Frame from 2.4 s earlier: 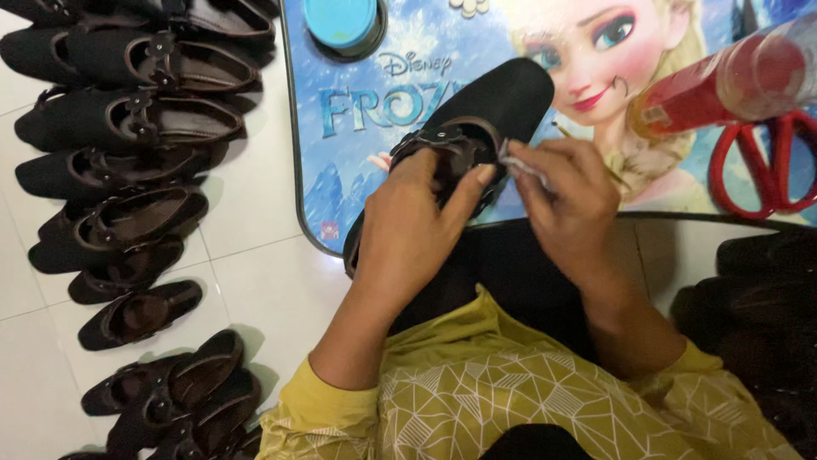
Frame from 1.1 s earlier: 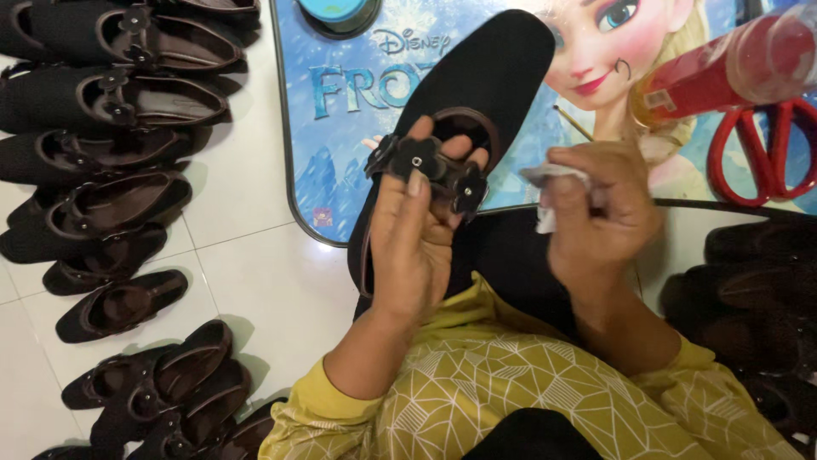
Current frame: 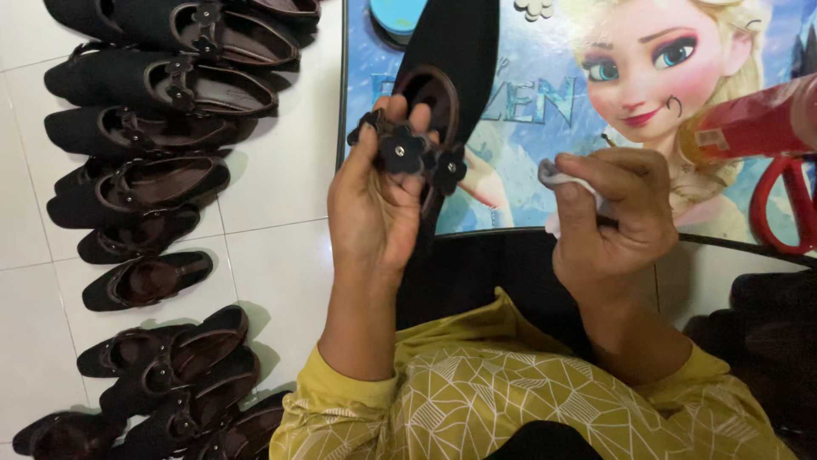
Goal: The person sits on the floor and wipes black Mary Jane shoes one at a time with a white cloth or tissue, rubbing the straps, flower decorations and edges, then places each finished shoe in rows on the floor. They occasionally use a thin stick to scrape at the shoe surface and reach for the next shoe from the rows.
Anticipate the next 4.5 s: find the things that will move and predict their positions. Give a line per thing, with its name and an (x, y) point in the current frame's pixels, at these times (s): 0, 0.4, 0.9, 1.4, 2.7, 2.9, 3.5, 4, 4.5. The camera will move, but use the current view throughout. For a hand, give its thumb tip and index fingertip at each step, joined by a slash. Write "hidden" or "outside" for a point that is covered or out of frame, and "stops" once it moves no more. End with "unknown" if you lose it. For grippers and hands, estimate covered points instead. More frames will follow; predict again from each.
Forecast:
black Mary Jane shoe with flower strap: (431, 115) (417, 101) (434, 146) (450, 143) (498, 150) (509, 162) (505, 167) (509, 184) (520, 165)
small white cloth: (564, 189) (520, 114) (501, 159) (518, 164) (497, 245) (628, 242) (511, 232) (542, 300) (554, 294)
left hand: (361, 130)/(385, 103) (352, 127)/(377, 104) (384, 178)/(416, 158) (403, 302)/(450, 264) (414, 225)/(447, 210) (442, 229)/(453, 209) (459, 239)/(442, 183) (447, 231)/(494, 253) (456, 217)/(521, 209)
right hand: (554, 186)/(555, 171) (511, 110)/(512, 99) (496, 159)/(505, 148) (537, 172)/(545, 147) (522, 250)/(520, 247) (635, 263)/(648, 232) (504, 232)/(507, 220) (544, 302)/(555, 303) (537, 305)/(549, 311)

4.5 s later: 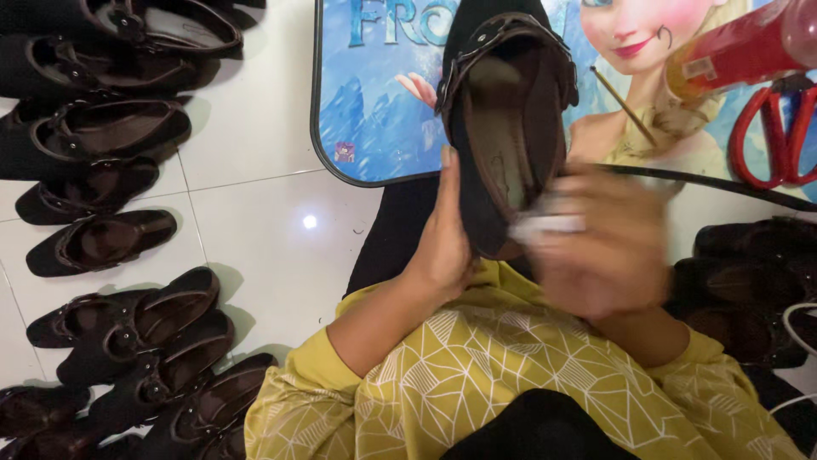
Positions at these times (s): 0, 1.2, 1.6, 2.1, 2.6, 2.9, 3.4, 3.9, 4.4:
black Mary Jane shoe with flower strap: (504, 109) (497, 196) (473, 237) (481, 249) (477, 254) (485, 258) (499, 283) (541, 242) (534, 243)
small white cloth: (543, 226) (576, 151) (563, 193) (536, 209) (546, 218) (588, 283) (577, 284) (543, 282) (584, 262)
left hand: (441, 156)/(506, 151) (466, 286)/(467, 181) (442, 280)/(479, 178) (457, 306)/(496, 192) (447, 304)/(486, 189) (461, 312)/(500, 193) (470, 350)/(520, 218) (527, 314)/(534, 191) (511, 298)/(526, 198)
right hand: (525, 239)/(538, 241) (608, 162)/(619, 147) (632, 168)/(633, 163) (542, 216)/(533, 178) (578, 230)/(574, 225) (636, 306)/(628, 282) (578, 294)/(578, 280) (551, 295)/(548, 293) (586, 259)/(590, 255)

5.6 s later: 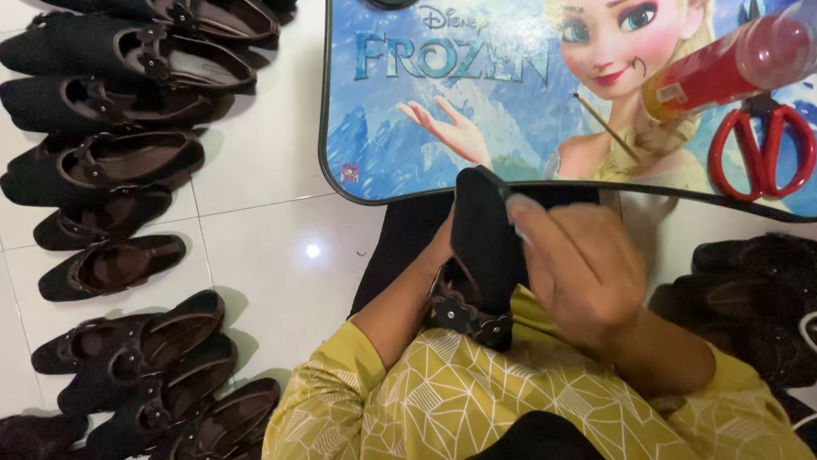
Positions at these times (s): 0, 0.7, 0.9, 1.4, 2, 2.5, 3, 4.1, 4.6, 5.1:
black Mary Jane shoe with flower strap: (479, 259) (483, 264) (486, 261) (455, 240) (469, 233) (473, 232) (474, 232) (487, 231) (511, 232) (524, 223)
small white cloth: (518, 211) (531, 229) (528, 184) (492, 287) (539, 289) (480, 289) (497, 290) (564, 294) (546, 270) (591, 245)
left hand: (485, 175)/(518, 179) (472, 178)/(522, 178) (479, 173)/(530, 174) (450, 195)/(495, 193) (444, 171)/(489, 169) (444, 167)/(491, 165) (448, 169)/(495, 169) (436, 182)/(482, 183) (447, 197)/(489, 195) (474, 263)/(495, 251)
right hand: (531, 223)/(519, 202) (540, 234)/(524, 217) (544, 201)/(527, 182) (501, 291)/(491, 282) (540, 291)/(534, 281) (486, 294)/(479, 284) (507, 292)/(502, 289) (570, 292)/(564, 277) (545, 265)/(541, 257) (592, 234)/(592, 229)

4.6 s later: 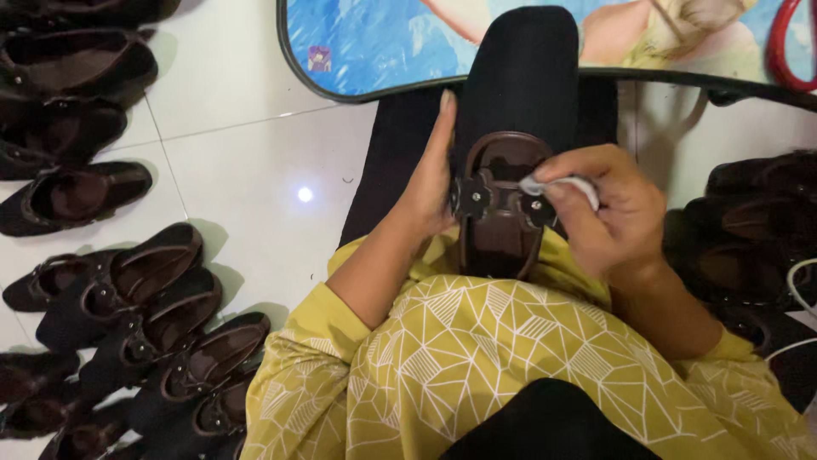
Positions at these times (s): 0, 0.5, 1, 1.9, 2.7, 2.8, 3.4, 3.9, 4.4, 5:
black Mary Jane shoe with flower strap: (514, 147) (530, 137) (534, 141) (317, 115) (287, 150) (275, 152) (287, 152) (246, 179) (275, 164) (184, 251)
small white cloth: (555, 187) (608, 158) (620, 178) (547, 168) (317, 236) (308, 268) (301, 264) (323, 174) (291, 252) (377, 109)
left hand: (441, 103)/(490, 106) (472, 183)/(495, 173) (478, 183)/(502, 139) (261, 175)/(284, 119) (248, 173)/(300, 129) (240, 183)/(288, 134) (257, 186)/(301, 141) (235, 192)/(263, 132) (257, 176)/(289, 128) (203, 274)/(185, 264)
right hand: (554, 181)/(551, 171) (610, 145)/(611, 139) (618, 178)/(626, 166) (543, 162)/(549, 157) (312, 227)/(298, 236) (302, 242)/(284, 252) (292, 245)/(283, 248) (316, 170)/(312, 170) (290, 239)/(275, 237) (344, 97)/(342, 90)

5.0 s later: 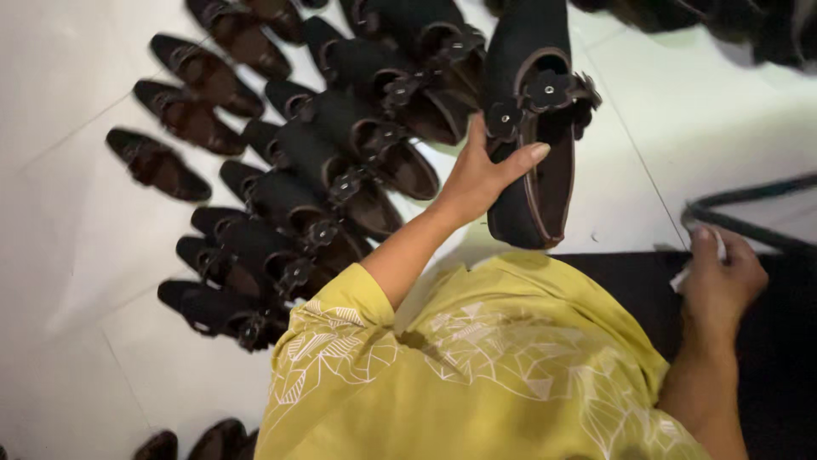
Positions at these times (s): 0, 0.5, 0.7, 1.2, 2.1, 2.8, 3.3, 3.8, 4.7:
black Mary Jane shoe with flower strap: (534, 121) (284, 125) (190, 165) (80, 230) (136, 202) (136, 202) hidden hidden hidden
small white cloth: (696, 259) (700, 258) (704, 259) (711, 273) (698, 277) (671, 280) (661, 274) (740, 438) outside
left hand: (535, 155)/(508, 120) (274, 143)/(249, 128) (191, 185)/(166, 193) (37, 234)/(50, 252) (191, 192)/(166, 195) (584, 10)/outside outside (760, 336)/(801, 323) outside
right hand: (703, 227)/(704, 221) (698, 219)/(697, 216) (702, 225)/(699, 225) (716, 229)/(705, 234) (680, 257)/(690, 256) (662, 267)/(664, 264) (651, 260)/(650, 256) (726, 433)/(725, 417) outside

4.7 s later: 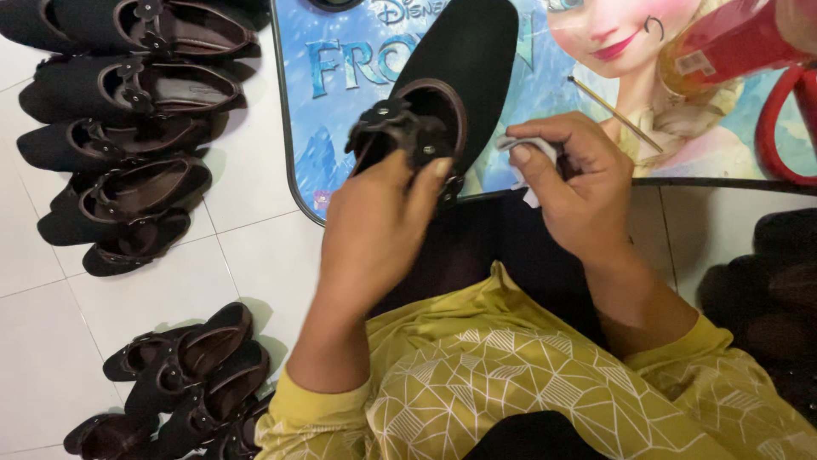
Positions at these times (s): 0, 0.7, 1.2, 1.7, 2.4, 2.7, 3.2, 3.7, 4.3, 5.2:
black Mary Jane shoe with flower strap: (437, 115) (390, 130) (413, 112) (427, 107) (472, 114) (470, 108) (527, 125) (518, 146) (494, 154) (478, 200)
small white cloth: (529, 160) (402, 200) (418, 214) (479, 99) (414, 187) (386, 173) (490, 179) (511, 332) (597, 138) (498, 142)
left hand: (441, 164)/(417, 181) (359, 112)/(381, 134) (395, 147)/(403, 138) (427, 165)/(412, 183) (325, 220)/(381, 219) (339, 220)/(436, 205) (418, 231)/(409, 197) (433, 252)/(402, 207) (416, 287)/(440, 219) (462, 293)/(462, 227)
right hand: (519, 149)/(517, 135) (418, 208)/(406, 200) (419, 209)/(401, 200) (464, 86)/(459, 68) (417, 200)/(414, 193) (402, 173)/(388, 174) (503, 163)/(493, 153) (545, 335)/(512, 330) (623, 100)/(620, 92) (504, 148)/(507, 142)

